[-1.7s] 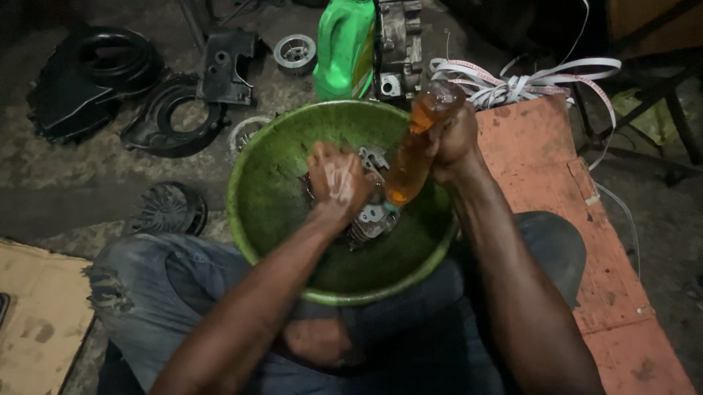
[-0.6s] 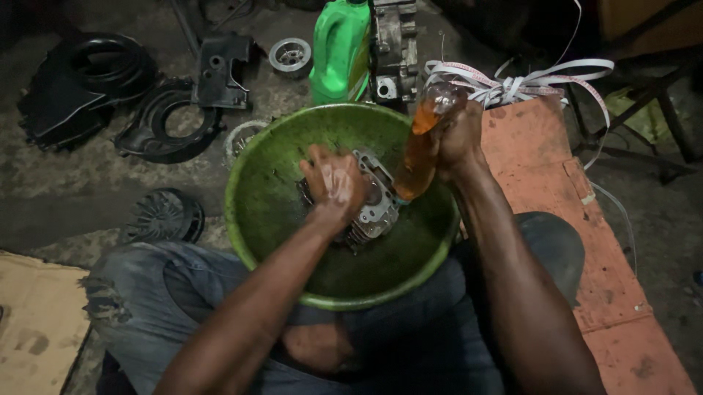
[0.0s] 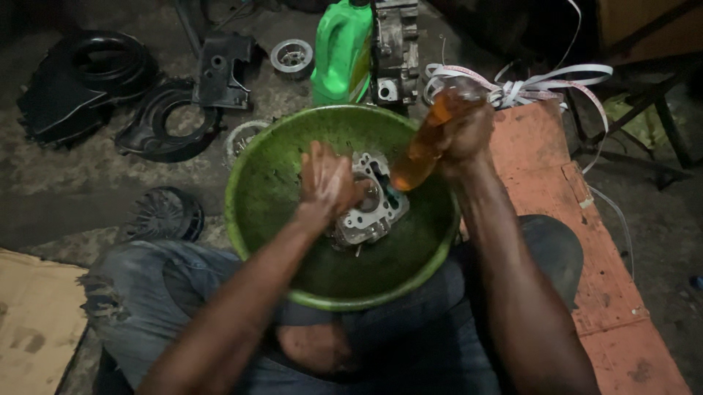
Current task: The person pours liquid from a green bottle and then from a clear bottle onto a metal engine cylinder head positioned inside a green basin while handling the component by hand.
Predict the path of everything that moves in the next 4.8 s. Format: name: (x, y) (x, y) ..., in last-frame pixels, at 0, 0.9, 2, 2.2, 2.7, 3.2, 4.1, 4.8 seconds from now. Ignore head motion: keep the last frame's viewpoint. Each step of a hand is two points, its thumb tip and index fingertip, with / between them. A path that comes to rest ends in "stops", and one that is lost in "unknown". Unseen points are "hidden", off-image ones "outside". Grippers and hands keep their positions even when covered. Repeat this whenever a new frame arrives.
clear plastic bottle of amber liquid: (436, 133) (444, 122) (441, 109) (439, 112) (448, 105) (451, 107) (447, 106) (429, 105)
metal engine cylinder head: (366, 201) (347, 192) stops
left hand: (374, 185)/(346, 155) (348, 182)/(322, 164) (327, 146)/(334, 137) (334, 146)/(343, 131) (348, 142)/(359, 127) (329, 140)/(340, 116) (331, 145)/(340, 131) (328, 143)/(342, 133)
right hand: (453, 89)/(443, 105) (467, 103)/(464, 101) (465, 90)/(460, 98) (467, 94)/(463, 96) (479, 81)/(476, 106) (479, 83)/(467, 85) (483, 73)/(475, 76) (458, 72)/(453, 78)

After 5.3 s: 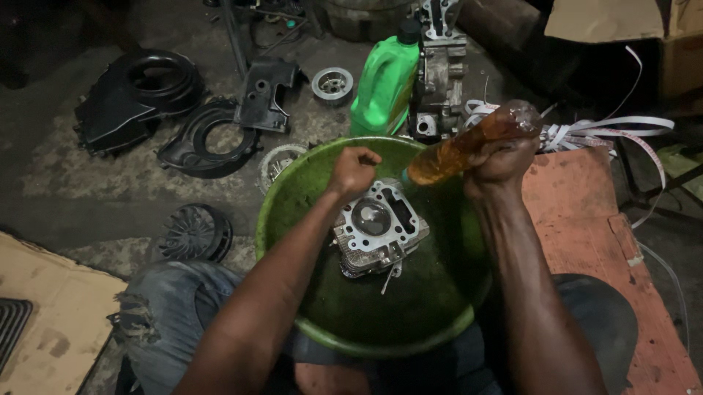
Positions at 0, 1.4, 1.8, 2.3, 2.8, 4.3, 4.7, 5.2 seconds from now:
clear plastic bottle of amber liquid: (472, 145) (441, 160) (425, 163) (455, 153) (453, 161) (432, 182) (424, 187) (481, 166)
left hand: (365, 173)/(378, 163) (373, 156)/(381, 152) (374, 156)/(380, 153) (370, 161)/(381, 158) (375, 163)/(381, 161) (379, 165)/(382, 162) (382, 165)/(383, 163) (381, 177)/(385, 170)
right hand: (506, 112)/(498, 123) (462, 134)/(458, 135) (427, 139)/(422, 148) (477, 116)/(467, 123) (464, 122)/(456, 136) (464, 142)/(447, 150) (435, 135)/(432, 162) (505, 131)/(496, 145)

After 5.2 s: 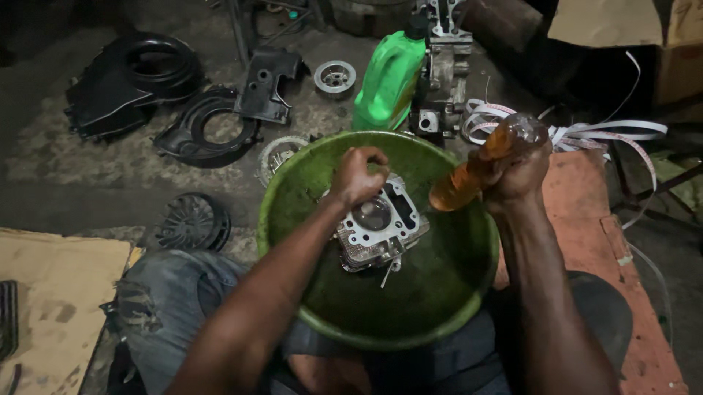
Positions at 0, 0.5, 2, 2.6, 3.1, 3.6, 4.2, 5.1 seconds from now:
clear plastic bottle of amber liquid: (485, 162) (459, 170) (446, 171) (471, 155) (496, 143) (513, 138) (514, 159) (483, 144)
left hand: (383, 170)/(387, 163) (333, 216)/(375, 188) (357, 212)/(368, 192) (343, 171)/(358, 150) (365, 173)/(389, 152) (395, 179)/(409, 161) (402, 221)/(424, 178) (385, 232)/(383, 167)
right hand: (512, 128)/(502, 142) (480, 145)/(487, 160) (472, 137)/(467, 141) (496, 127)/(493, 154) (529, 121)/(513, 128) (549, 114)/(542, 117) (563, 122)/(543, 132) (516, 113)/(503, 124)

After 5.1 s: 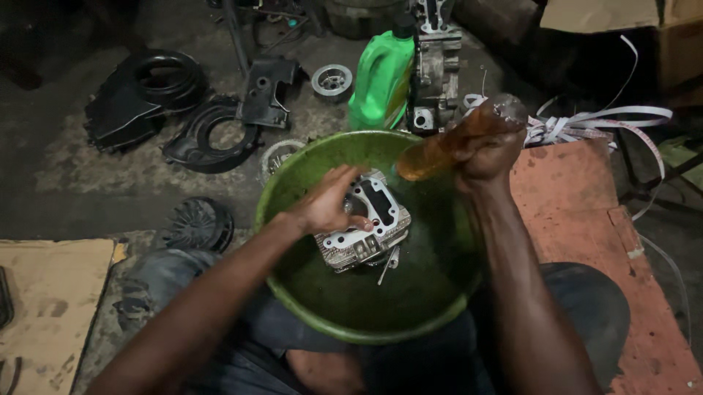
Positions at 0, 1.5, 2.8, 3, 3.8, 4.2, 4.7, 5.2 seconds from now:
clear plastic bottle of amber liquid: (461, 140) (345, 145) (346, 155) (350, 164) (371, 148) (408, 152) (430, 173) (429, 175)
left hand: (371, 232)/(368, 167) (380, 229)/(376, 202) (381, 228)/(377, 196) (378, 225)/(370, 190) (379, 224)/(373, 180) (377, 226)/(369, 180) (376, 224)/(377, 183) (381, 258)/(396, 214)
right hand: (491, 108)/(479, 119) (344, 142)/(339, 141) (339, 158)/(337, 152) (342, 170)/(352, 164) (365, 115)/(353, 129) (426, 104)/(404, 113) (445, 132)/(435, 144) (449, 126)/(442, 138)

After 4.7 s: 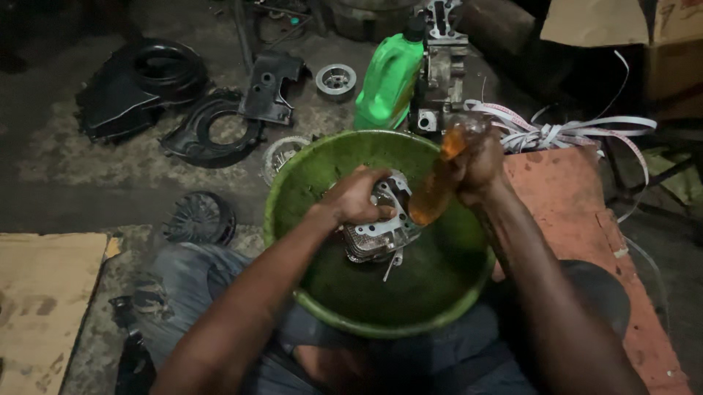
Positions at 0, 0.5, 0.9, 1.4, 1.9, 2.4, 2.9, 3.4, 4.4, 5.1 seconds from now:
clear plastic bottle of amber liquid: (447, 168) (447, 169) (488, 158) (518, 147) (496, 155) (493, 147) (482, 150) (503, 150) (518, 149) (499, 151)
metal engine cylinder head: (378, 218) (379, 216) (379, 209) (390, 206) (390, 230) (384, 220) (384, 221) (387, 234) (387, 237) (385, 240)
left hand: (394, 215)/(393, 177) (400, 248)/(413, 206) (393, 234)/(404, 203) (391, 222)/(382, 161) (398, 217)/(390, 205) (394, 186)/(382, 188) (398, 184)/(381, 181) (400, 212)/(396, 199) (396, 250)/(396, 173) (386, 229)/(386, 166)
right hand: (463, 129)/(454, 140) (469, 124)/(462, 134) (544, 111)/(534, 147) (566, 109)/(561, 142) (523, 131)/(522, 133) (547, 104)/(525, 130) (534, 110)/(513, 120) (522, 129)/(536, 136) (607, 99)/(573, 122) (569, 96)/(552, 128)

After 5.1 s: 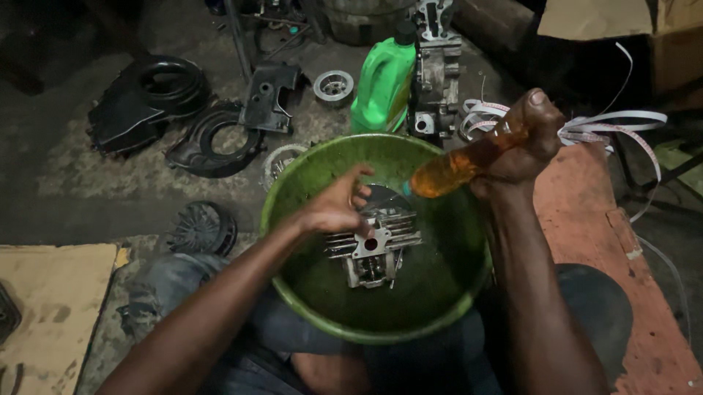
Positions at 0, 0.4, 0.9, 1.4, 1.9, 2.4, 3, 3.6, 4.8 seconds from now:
clear plastic bottle of amber liquid: (478, 154) (484, 154) (498, 160) (507, 154) (510, 150) (542, 145) (482, 142) (438, 146) (431, 146)
metal engine cylinder head: (372, 248) (370, 247) (372, 247) (374, 244) (373, 244) (386, 209) (371, 225) (362, 228) (368, 228)
left hand: (372, 237)/(373, 173) (385, 240)/(385, 186) (387, 248)/(397, 216) (402, 251)/(401, 203) (416, 237)/(407, 205) (377, 204)/(373, 153) (334, 203)/(338, 201) (320, 189)/(345, 194) (330, 180)/(353, 198)
right hand: (543, 94)/(530, 128) (543, 101)/(534, 136) (557, 102)/(548, 132) (563, 98)/(550, 130) (572, 94)/(562, 125) (635, 85)/(624, 118) (508, 94)/(508, 108) (467, 108)/(465, 108) (455, 99)/(457, 107)

